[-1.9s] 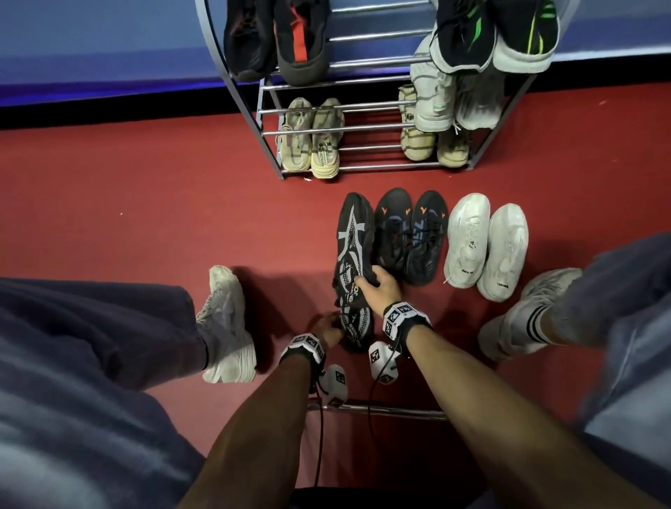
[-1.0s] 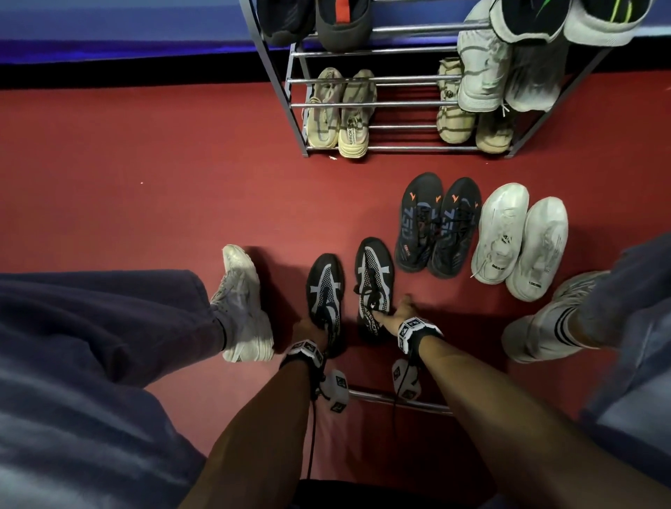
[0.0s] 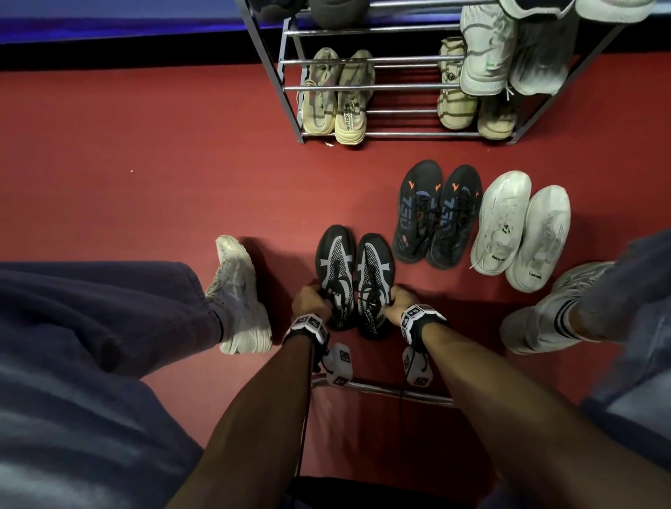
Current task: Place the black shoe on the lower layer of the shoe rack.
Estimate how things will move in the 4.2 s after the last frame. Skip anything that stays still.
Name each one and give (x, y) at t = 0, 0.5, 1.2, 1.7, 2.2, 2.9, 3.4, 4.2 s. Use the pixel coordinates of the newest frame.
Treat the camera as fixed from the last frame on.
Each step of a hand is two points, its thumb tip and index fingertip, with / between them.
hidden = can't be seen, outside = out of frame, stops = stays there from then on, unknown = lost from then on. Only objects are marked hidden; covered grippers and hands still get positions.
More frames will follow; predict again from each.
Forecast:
left hand: (327, 299)/(327, 291) (330, 302)/(328, 300) (372, 304)/(353, 304) (359, 306)/(347, 303) (375, 304)/(352, 301) (361, 299)/(344, 302) (374, 306)/(353, 305) (374, 300)/(346, 300)
right hand: (381, 308)/(383, 300) (379, 306)/(386, 299) (386, 296)/(385, 296) stops

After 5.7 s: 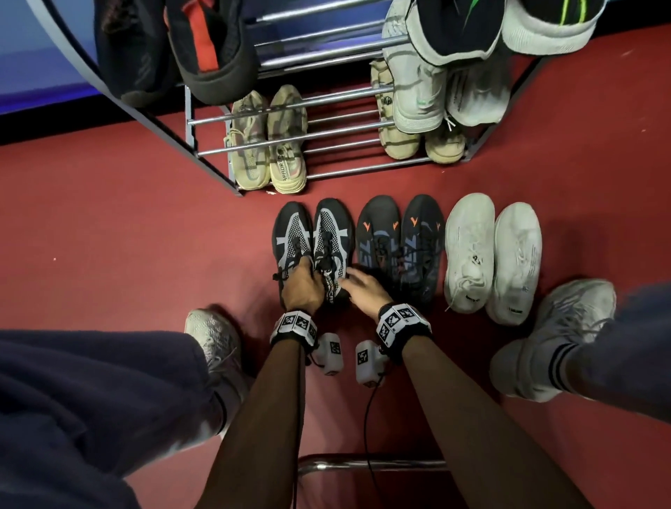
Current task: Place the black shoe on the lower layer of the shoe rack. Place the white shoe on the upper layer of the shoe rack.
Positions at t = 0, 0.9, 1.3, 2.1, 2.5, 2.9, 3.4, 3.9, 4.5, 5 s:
black sneaker with white pattern: (292, 244) (291, 246) (296, 274) stops
black sneaker with white pattern: (332, 247) (334, 245) (334, 264) stops
white sneaker: (470, 252) (470, 252) (470, 252) (471, 249) (487, 229) (575, 127) (649, 155) outside outside outside
white sneaker: (515, 262) (515, 262) (515, 262) (519, 251) (547, 234) outside outside outside outside outside
left hand: (315, 271)/(313, 268) (325, 272)/(308, 266) (420, 279)/(418, 267) (455, 319)/(468, 309) (477, 276)/(472, 274) (567, 187)/(542, 164) outside/(655, 198) (574, 14)/outside outside outside
right hand: (336, 278)/(338, 271) (341, 287)/(342, 278) (448, 271)/(441, 265) (476, 281)/(492, 290) (508, 257)/(515, 279) (655, 194)/(632, 229) outside outside outside outside

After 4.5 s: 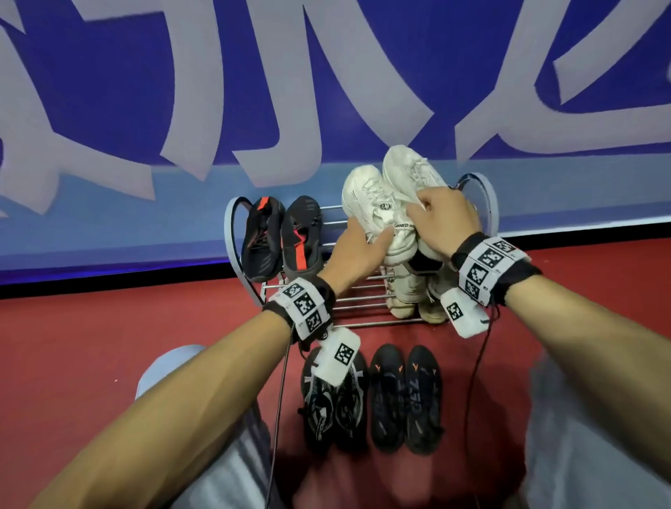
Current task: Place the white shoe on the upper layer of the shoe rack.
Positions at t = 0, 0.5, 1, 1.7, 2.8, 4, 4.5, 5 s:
white sneaker: (377, 210) (347, 200) (352, 188) (355, 198) (346, 238) (335, 232) (336, 224) (335, 215)
white sneaker: (413, 185) (385, 186) (396, 171) (389, 199) (380, 216) (371, 212) (370, 207) (372, 224)
left hand: (396, 225)/(372, 217) (346, 217)/(335, 198) (341, 208)/(336, 183) (347, 219)/(347, 199) (340, 253)/(331, 233) (315, 263)/(298, 244) (342, 281)/(333, 248) (359, 270)/(342, 221)
right hand: (410, 205)/(432, 219) (370, 206)/(390, 221) (370, 200)/(392, 210) (372, 197)/(391, 209) (361, 239)/(371, 243) (347, 235)/(353, 235) (352, 228)/(363, 227) (374, 203)/(380, 216)

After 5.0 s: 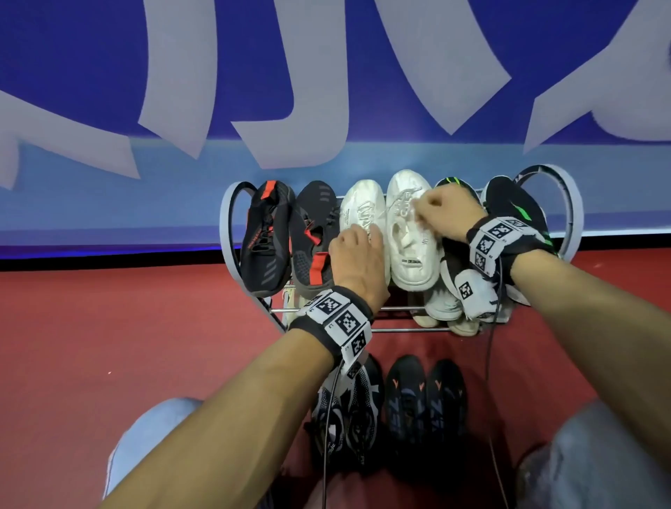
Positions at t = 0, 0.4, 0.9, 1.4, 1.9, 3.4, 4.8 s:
white sneaker: (363, 213) (365, 230) stops
black sneaker with green stripes: (456, 247) (470, 242) (471, 241) (469, 242) (468, 241) (469, 224) (469, 224)
black sneaker with green stripes: (516, 210) (516, 210) (516, 210) (516, 210) (516, 210) (526, 236) (526, 235)
left hand: (391, 288)/(373, 223) (428, 291)/(425, 235) (432, 294)/(425, 238) (432, 292)/(426, 237) (433, 291)/(425, 239) (485, 297)/(454, 242) (365, 276)/(345, 298)
right hand: (417, 202)/(423, 220) (441, 219)/(474, 187) (442, 215)/(466, 180) (435, 225)/(457, 185) (446, 216)/(471, 185) (507, 206)/(511, 210) (424, 244)/(432, 258)

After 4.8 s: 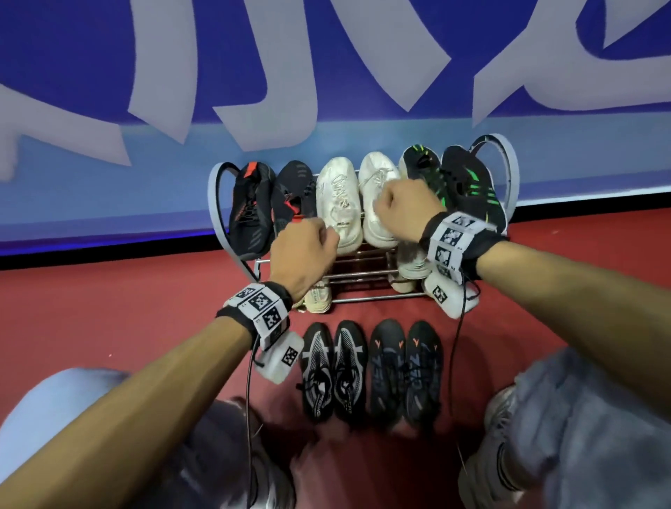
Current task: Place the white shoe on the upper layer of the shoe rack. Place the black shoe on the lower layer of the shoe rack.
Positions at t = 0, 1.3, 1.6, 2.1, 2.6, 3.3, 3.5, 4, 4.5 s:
black sneaker with white pattern: (317, 372) (314, 365) (317, 380) (319, 382) (318, 382) (306, 362) (304, 356) (332, 340) (344, 280)
black sneaker with white pattern: (350, 369) (348, 359) (350, 371) (351, 371) (350, 370) (343, 345) (345, 332) (384, 324) (377, 293)
left hand: (332, 228)/(317, 247) (331, 412)/(304, 391) (337, 414)/(310, 393) (314, 421)/(315, 401) (305, 426)/(312, 411) (301, 387)/(293, 381) (298, 369)/(289, 365) (336, 358)/(327, 336) (353, 312)/(336, 274)
right hand: (381, 199)/(388, 211) (343, 406)/(343, 399) (341, 423)/(351, 408) (325, 408)/(350, 404) (334, 404)/(344, 402) (324, 378)/(334, 382) (323, 364)/(336, 370) (359, 298)/(373, 309) (362, 267)/(370, 273)

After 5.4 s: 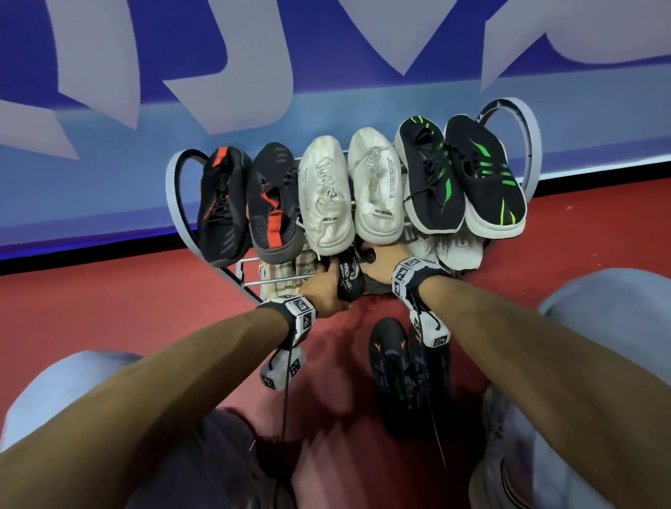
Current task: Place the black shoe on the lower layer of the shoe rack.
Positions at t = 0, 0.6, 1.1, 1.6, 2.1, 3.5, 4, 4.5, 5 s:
black sneaker with white pattern: (349, 277) (347, 273) (355, 263) (354, 264) hidden (342, 259) stops
black sneaker with white pattern: (374, 279) (373, 269) (375, 262) (376, 259) (373, 260) (379, 256) stops
black sneaker with blue lettering and orange marks: (392, 373) (392, 373) (392, 373) (392, 373) (392, 373) (391, 360) (388, 363) (378, 372) (340, 377)
black sneaker with blue lettering and orange marks: (431, 376) (431, 376) (431, 376) (431, 376) (431, 376) (431, 354) (428, 359) (418, 363) (378, 364)
left hand: (354, 308)/(333, 257) (344, 287)/(351, 258) (349, 276)/(349, 245) (346, 275)/(341, 261) (349, 292)/(350, 241) (403, 402)/(376, 394) (394, 401)/(377, 392) (363, 408)/(368, 395) (348, 417)/(334, 397)
right hand: (360, 262)/(364, 250) (389, 278)/(373, 263) (383, 262)/(380, 244) (380, 267)/(383, 245) (382, 271)/(386, 248) (418, 394)/(431, 387) (396, 387)/(412, 378) (388, 394)/(391, 384) (354, 401)/(363, 389)

